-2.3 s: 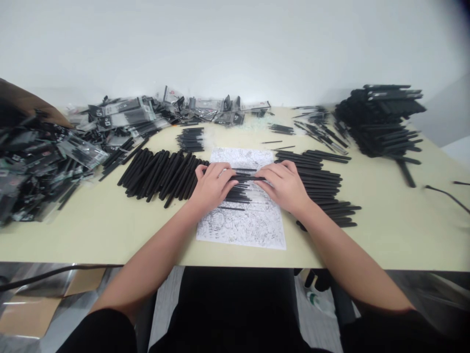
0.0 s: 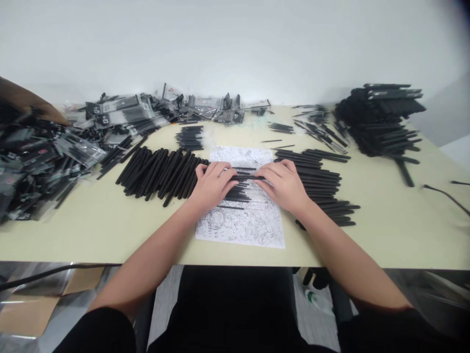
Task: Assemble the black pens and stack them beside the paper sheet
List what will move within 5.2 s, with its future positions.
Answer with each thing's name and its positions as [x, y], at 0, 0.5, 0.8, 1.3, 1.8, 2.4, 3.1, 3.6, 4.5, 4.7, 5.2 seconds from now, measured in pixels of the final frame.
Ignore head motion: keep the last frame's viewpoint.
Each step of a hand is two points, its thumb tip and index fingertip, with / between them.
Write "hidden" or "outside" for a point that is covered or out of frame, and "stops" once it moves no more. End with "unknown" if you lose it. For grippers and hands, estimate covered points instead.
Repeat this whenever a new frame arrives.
black pen barrel: [241, 177] [241, 177] [241, 177] [241, 178] [243, 180] [242, 180] [242, 180] [243, 181] [243, 174] [238, 173] [228, 168]
left hand: [237, 180]/[234, 176] [235, 180]/[235, 175] [233, 177]/[233, 177] [233, 178]/[233, 181] [235, 180]/[233, 189] [234, 180]/[234, 185] [234, 179]/[232, 191] [237, 176]/[232, 194] [236, 173]/[231, 186] [230, 166]/[226, 191] [220, 159]/[218, 185]
right hand: [255, 180]/[256, 177] [256, 179]/[256, 176] [256, 179]/[256, 176] [256, 179]/[256, 175] [261, 176]/[258, 179] [257, 182]/[255, 176] [260, 176]/[264, 183] [264, 181]/[263, 188] [266, 175]/[259, 180] [271, 173]/[267, 180] [265, 171]/[269, 166]

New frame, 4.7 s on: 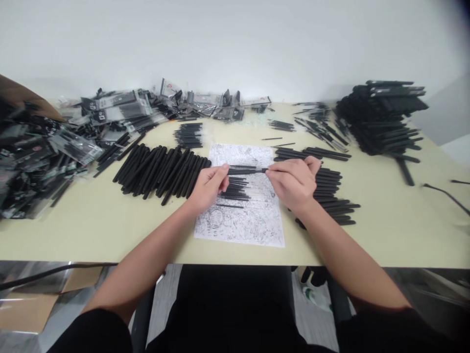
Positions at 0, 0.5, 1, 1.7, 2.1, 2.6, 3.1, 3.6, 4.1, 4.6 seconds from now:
black pen barrel: [237, 172] [227, 166] [204, 151] [212, 150] [218, 152] [222, 156] [228, 161] stops
thin pen refill with tip: [260, 171] [257, 167] [251, 161] [255, 168] [255, 170] [254, 171] [250, 172] stops
left hand: [229, 164]/[225, 189] [219, 157]/[218, 183] [194, 147]/[200, 163] [203, 151]/[207, 159] [209, 156]/[213, 162] [213, 159]/[217, 162] [219, 161]/[222, 167] stops
right hand: [271, 171]/[267, 178] [265, 170]/[269, 164] [270, 165]/[271, 165] [264, 170]/[265, 172] [265, 171]/[267, 167] [266, 173]/[265, 170] [266, 176]/[264, 178] [272, 173]/[266, 172] [269, 175]/[262, 173] [269, 174]/[262, 173]

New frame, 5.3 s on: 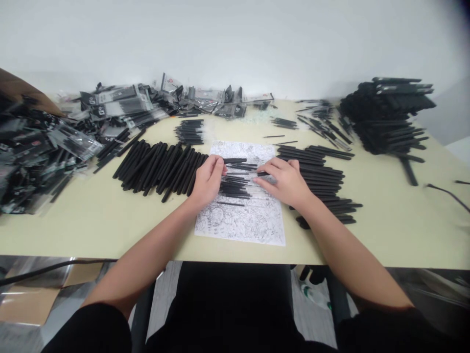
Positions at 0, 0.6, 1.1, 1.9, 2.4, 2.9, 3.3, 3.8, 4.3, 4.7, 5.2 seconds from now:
black pen barrel: [231, 161] [221, 154] [215, 152] [211, 151] [212, 155] [211, 167] [211, 161] stops
thin pen refill with tip: [248, 174] [253, 161] [254, 155] [254, 155] [253, 155] [249, 157] [243, 162] [243, 163] [241, 163] [241, 163] [255, 153]
left hand: [221, 160]/[225, 168] [210, 153]/[216, 162] [204, 152]/[212, 159] [202, 153]/[208, 159] [203, 154]/[208, 158] [213, 153]/[217, 158] [220, 155]/[220, 157] [222, 154]/[219, 158] [221, 154]/[216, 161] [218, 153]/[211, 163] [221, 153]/[212, 167]
right hand: [254, 180]/[258, 174] [268, 165]/[271, 166] [274, 162]/[276, 163] [273, 162]/[276, 162] [272, 162]/[275, 163] [268, 164]/[271, 167] [263, 170]/[265, 172] [263, 170]/[266, 173] [263, 171]/[266, 173] [264, 171]/[266, 173] [276, 162]/[277, 165]

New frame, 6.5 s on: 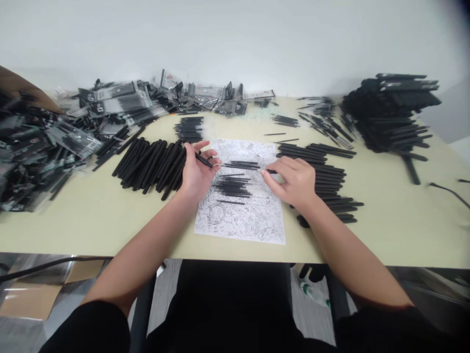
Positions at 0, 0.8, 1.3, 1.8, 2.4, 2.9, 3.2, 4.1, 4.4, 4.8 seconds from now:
black pen barrel: [203, 160] [208, 159] [216, 156] [224, 162] [241, 168] [242, 168] [242, 168] [240, 176] [240, 177] [240, 173]
left hand: [185, 138]/[208, 144] [192, 138]/[203, 133] [197, 142]/[209, 135] [222, 150]/[236, 153] [240, 167]/[246, 166] [239, 168]/[244, 166] [241, 168]/[244, 167] [244, 182]/[244, 179] [247, 182]/[249, 176] [243, 176]/[244, 172]
right hand: [265, 172]/[268, 173] [267, 170]/[268, 170] [268, 168]/[270, 169] [266, 169]/[267, 170] [263, 176]/[254, 164] [265, 174]/[258, 164] [264, 174]/[258, 168] [258, 177]/[254, 173] [257, 179]/[251, 173] [259, 181]/[255, 170]

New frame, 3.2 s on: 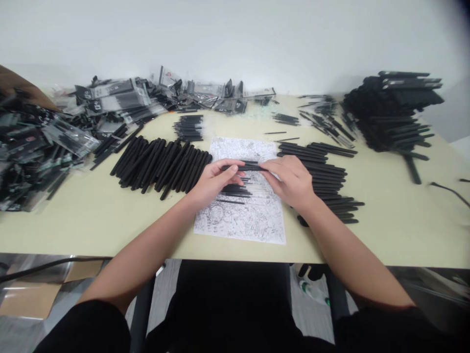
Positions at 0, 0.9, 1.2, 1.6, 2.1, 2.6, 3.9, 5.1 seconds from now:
left hand: [241, 168]/[244, 166] [244, 182]/[244, 178] [247, 181]/[249, 175] [243, 175]/[244, 171] [239, 171]/[237, 168] [238, 171]/[237, 167] [230, 166]/[237, 169] [235, 171]/[238, 168]
right hand: [264, 173]/[258, 168] [258, 177]/[254, 172] [257, 179]/[251, 173] [259, 181]/[256, 170] [274, 168]/[268, 159] [276, 166]/[269, 158] [272, 169]/[266, 158] [276, 168]/[265, 160]

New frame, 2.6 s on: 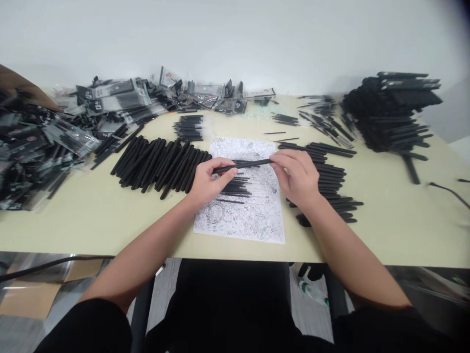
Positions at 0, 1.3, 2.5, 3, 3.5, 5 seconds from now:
right hand: [275, 166]/[268, 158] [271, 169]/[265, 158] [275, 168]/[264, 159] [273, 168]/[265, 155] [268, 171]/[265, 155] [260, 173]/[255, 168]

